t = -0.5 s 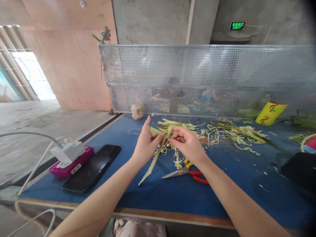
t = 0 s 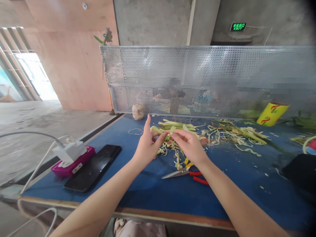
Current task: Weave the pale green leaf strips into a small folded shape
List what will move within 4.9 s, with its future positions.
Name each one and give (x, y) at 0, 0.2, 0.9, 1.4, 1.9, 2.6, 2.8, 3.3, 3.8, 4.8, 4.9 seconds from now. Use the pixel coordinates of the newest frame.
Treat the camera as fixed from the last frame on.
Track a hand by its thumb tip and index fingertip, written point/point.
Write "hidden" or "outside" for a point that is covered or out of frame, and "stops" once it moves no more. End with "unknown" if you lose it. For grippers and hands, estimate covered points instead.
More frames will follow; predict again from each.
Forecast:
pale green woven leaf strips: (168, 134) (169, 135) (166, 137) (170, 138) (169, 139) (171, 141) (169, 139) (167, 136) (168, 139) (172, 139) (172, 139)
left hand: (166, 136)/(149, 116) (170, 140)/(150, 116) (168, 139)/(152, 116) (171, 142)/(157, 119) (170, 145)/(152, 118) (176, 149)/(153, 122) (174, 145)/(152, 125) (169, 140)/(144, 119) (168, 138)/(146, 119) (170, 145)/(147, 115) (170, 145)/(149, 115)
right hand: (171, 134)/(165, 132) (171, 135)/(165, 134) (169, 138)/(167, 136) (174, 135)/(172, 133) (182, 128)/(184, 126) (169, 141)/(174, 144) (173, 136)/(173, 135) (171, 140)/(168, 143) (170, 142)/(173, 152) (166, 144)/(162, 143) (167, 141)/(163, 140)

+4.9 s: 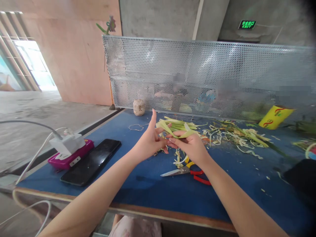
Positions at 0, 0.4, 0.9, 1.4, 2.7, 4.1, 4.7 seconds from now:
pale green woven leaf strips: (174, 136) (174, 136) (173, 139) (172, 139) (175, 141) (171, 144) (163, 129)
left hand: (172, 143)/(151, 110) (172, 143)/(148, 109) (174, 145)/(152, 112) (174, 145)/(150, 115) (180, 148)/(156, 117) unknown
right hand: (170, 139)/(165, 137) (169, 141)/(168, 140) (171, 137)/(172, 138) (175, 131)/(173, 135) (174, 137)/(175, 137) (177, 142)/(188, 153) (176, 138)/(170, 133)

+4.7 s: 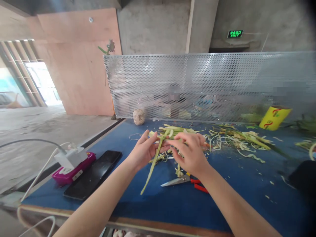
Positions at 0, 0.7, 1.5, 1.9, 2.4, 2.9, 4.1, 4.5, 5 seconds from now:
pale green woven leaf strips: (161, 138) (165, 140) (169, 141) (167, 142) (164, 148) (170, 146) (161, 139) (166, 145) (175, 146)
left hand: (160, 134)/(156, 128) (165, 142)/(143, 124) (165, 140)/(134, 121) (167, 143)/(145, 123) (164, 147)/(145, 121) (169, 149)/(151, 121) (160, 138)/(139, 123) (166, 149)/(153, 121) (173, 157)/(164, 124)
right hand: (175, 147)/(168, 142) (169, 147)/(167, 143) (169, 141)/(169, 146) (167, 143)/(168, 150) (168, 154)/(169, 161) (173, 144)/(175, 151) (171, 151)/(176, 158) (169, 152)/(167, 156) (176, 140)/(179, 145)

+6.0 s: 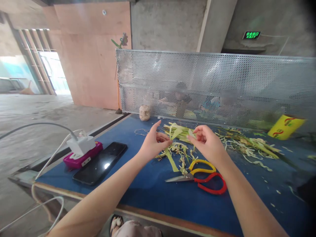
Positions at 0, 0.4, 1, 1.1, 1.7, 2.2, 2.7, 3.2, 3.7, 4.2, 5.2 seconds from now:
pale green woven leaf strips: (172, 139) (177, 143) (172, 146) (172, 146) (174, 147) (173, 148) (172, 146) (166, 138) (167, 139) (157, 130) (172, 140)
left hand: (174, 142)/(162, 122) (179, 148)/(170, 124) (175, 144)/(170, 135) (175, 144)/(169, 134) (177, 146)/(167, 132) (175, 148)/(168, 134) (173, 147)/(166, 133) (172, 141)/(166, 135) (165, 135)/(163, 133) (154, 128)/(151, 127) (173, 140)/(161, 127)
right hand: (187, 138)/(191, 136) (181, 138)/(183, 145) (198, 134)/(188, 142) (188, 140)/(184, 150) (180, 144)/(182, 146) (178, 148)/(180, 153) (175, 147)/(175, 150) (172, 146)/(163, 135) (167, 149)/(170, 152) (171, 155)/(176, 166) (170, 148)/(170, 150)

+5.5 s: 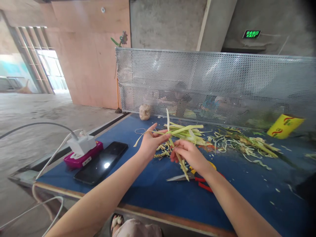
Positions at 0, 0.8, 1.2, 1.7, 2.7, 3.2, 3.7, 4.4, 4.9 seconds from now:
pale green woven leaf strips: (169, 135) (177, 137) (182, 136) (184, 138) (181, 139) stops
left hand: (171, 135)/(159, 124) (174, 136)/(156, 117) (176, 137)/(154, 117) (174, 144)/(158, 117) (176, 141)/(153, 116) (178, 146)/(156, 119) (179, 146)/(163, 117) (180, 143)/(163, 124) (180, 144)/(162, 123)
right hand: (172, 147)/(172, 148) (176, 138)/(175, 141) (181, 134)/(184, 140) (180, 140)/(181, 142) (177, 139)/(177, 144) (181, 135)/(178, 142) (181, 136)/(174, 137) (180, 139)/(181, 141) (182, 135)/(182, 142)

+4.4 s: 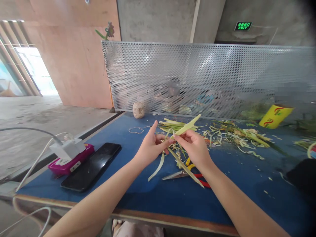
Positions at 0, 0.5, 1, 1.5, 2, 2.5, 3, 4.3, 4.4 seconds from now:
pale green woven leaf strips: (172, 138) (173, 137) (165, 138) (173, 140) (175, 137) (178, 136) (173, 139) stops
left hand: (175, 141)/(157, 121) (174, 142)/(156, 121) (171, 142)/(150, 122) (171, 138)/(149, 117) (172, 143)/(147, 118) (174, 146)/(156, 127) (175, 144)/(155, 117) stops
right hand: (174, 136)/(176, 138) (176, 132)/(177, 139) (176, 144)/(175, 147) (169, 140)/(166, 143) (171, 138)/(172, 139) (176, 133)/(179, 138) (172, 135)/(168, 132) (173, 135)/(170, 136) (174, 135)/(171, 136)

